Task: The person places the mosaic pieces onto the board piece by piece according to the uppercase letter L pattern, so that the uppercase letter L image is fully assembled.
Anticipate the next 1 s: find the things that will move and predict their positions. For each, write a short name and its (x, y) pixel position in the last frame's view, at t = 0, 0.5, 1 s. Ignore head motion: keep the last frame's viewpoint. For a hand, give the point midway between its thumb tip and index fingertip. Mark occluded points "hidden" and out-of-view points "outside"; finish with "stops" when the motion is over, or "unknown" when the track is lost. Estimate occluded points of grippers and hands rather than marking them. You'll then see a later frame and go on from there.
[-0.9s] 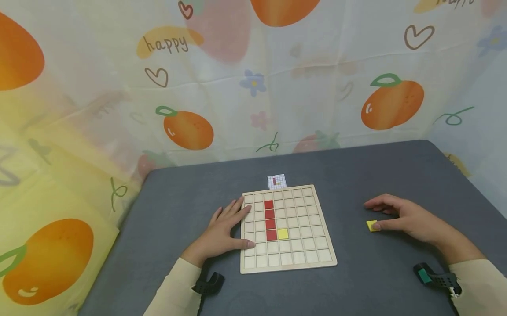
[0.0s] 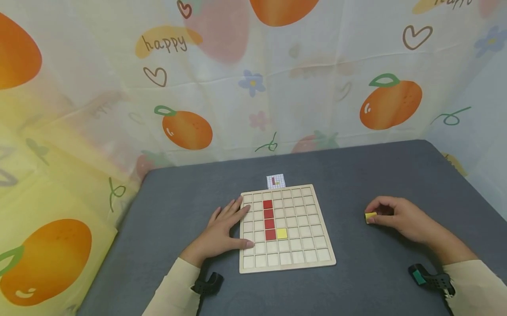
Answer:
yellow square mosaic piece: (371, 218) (355, 218) (324, 222)
right hand: (361, 217) (346, 217) (317, 220)

